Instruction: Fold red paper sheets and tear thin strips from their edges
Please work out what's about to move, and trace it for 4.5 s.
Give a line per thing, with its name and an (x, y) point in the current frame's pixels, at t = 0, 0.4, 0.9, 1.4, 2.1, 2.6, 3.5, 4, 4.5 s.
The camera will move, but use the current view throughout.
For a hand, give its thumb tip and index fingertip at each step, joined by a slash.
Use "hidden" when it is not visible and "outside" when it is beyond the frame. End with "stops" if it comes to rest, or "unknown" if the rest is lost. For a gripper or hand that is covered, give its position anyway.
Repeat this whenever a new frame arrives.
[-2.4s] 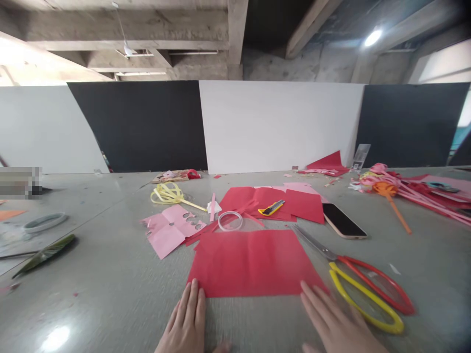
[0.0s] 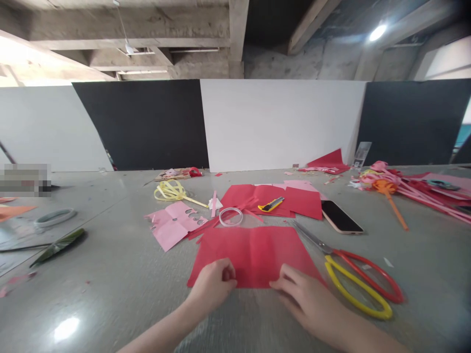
left hand: (231, 285)/(235, 282) (244, 287)/(247, 278) (232, 288)/(234, 269) (210, 287)/(214, 269) (172, 278)/(178, 268) (266, 336)/(273, 289) (261, 330)/(270, 286) (262, 328)/(271, 285) unknown
right hand: (283, 294)/(269, 288) (284, 295)/(270, 288) (285, 296)/(269, 287) (285, 297)/(268, 287) (286, 298)/(269, 288) (281, 291)/(275, 289) (304, 287)/(305, 287) (322, 287)/(327, 283) (338, 281)/(334, 275)

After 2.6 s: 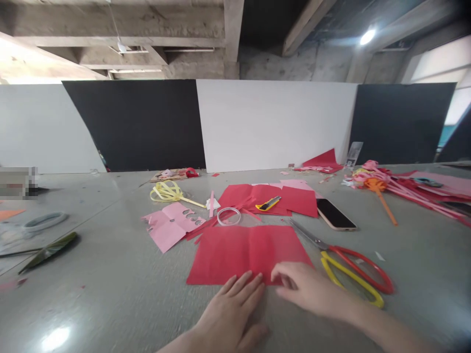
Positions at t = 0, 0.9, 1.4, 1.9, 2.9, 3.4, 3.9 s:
red paper sheet: (250, 254) (245, 253) (245, 254) (246, 259) (247, 270) (240, 277) (281, 257)
right hand: (280, 288)/(274, 286) (302, 283)/(303, 283) (319, 282)/(323, 278) (334, 276)/(330, 270) (302, 290)/(301, 286) (305, 297)/(280, 287) (338, 206)/(325, 208)

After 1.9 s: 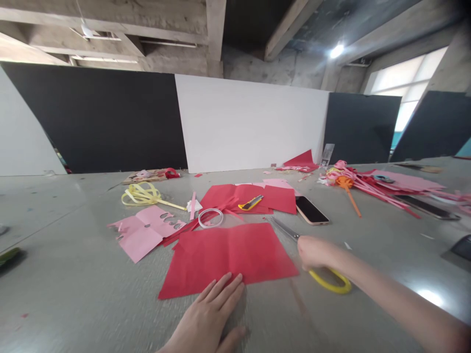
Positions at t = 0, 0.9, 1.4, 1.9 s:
red paper sheet: (226, 262) (228, 274) (218, 283) (258, 258)
right hand: (309, 270)/(306, 265) (281, 288)/(280, 284) (281, 295)/(259, 288) (310, 204)/(298, 207)

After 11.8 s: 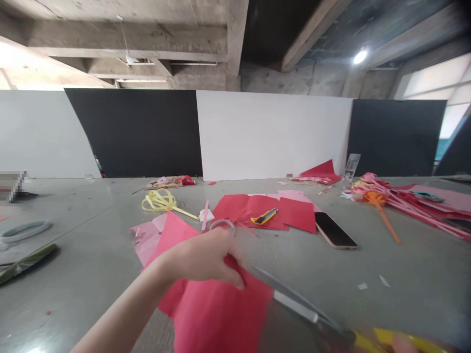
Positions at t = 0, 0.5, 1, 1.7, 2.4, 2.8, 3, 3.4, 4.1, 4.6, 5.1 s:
red paper sheet: (210, 299) (253, 272) (285, 295) (293, 310) (286, 311) (287, 308) (288, 308) (287, 312) stops
left hand: (245, 285)/(246, 288) (251, 214)/(246, 221) (252, 254)/(253, 251) (245, 296)/(253, 280) unknown

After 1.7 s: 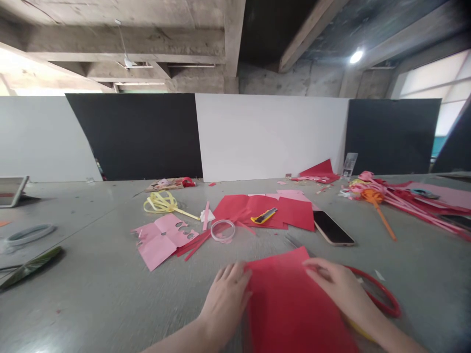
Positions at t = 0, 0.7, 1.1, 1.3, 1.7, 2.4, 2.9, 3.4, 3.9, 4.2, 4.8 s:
right hand: (310, 270)/(304, 267) (310, 276)/(305, 280) (309, 271)/(303, 272) (308, 268)/(302, 270) (310, 277)/(305, 281) (312, 275)/(305, 276) (308, 269)/(301, 270) (314, 281)/(306, 281) (314, 285)/(310, 291) (317, 291)/(313, 295) (311, 275)/(302, 270)

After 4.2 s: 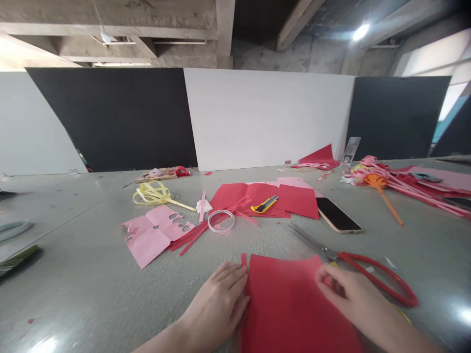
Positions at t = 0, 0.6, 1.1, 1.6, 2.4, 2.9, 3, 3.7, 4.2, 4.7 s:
red paper sheet: (293, 305) (296, 298) (296, 299) (295, 304) (294, 294) (293, 299) (293, 299) (295, 291) (293, 293) (292, 295)
left hand: (244, 297)/(256, 278) (253, 307)/(259, 290) (254, 312)/(259, 285) (251, 309)/(260, 288) (250, 300)/(257, 289) (249, 296)/(258, 288) (249, 295)/(258, 287) (248, 294)/(255, 271) (247, 296)/(257, 278) (246, 295)/(258, 278)
right hand: (326, 284)/(321, 288) (319, 267)/(308, 261) (320, 266)/(311, 270) (327, 279)/(319, 285) (315, 263)/(309, 262) (321, 273)/(316, 275) (323, 276)/(318, 278) (319, 267)/(307, 252) (318, 269)/(310, 266) (319, 268)/(314, 270)

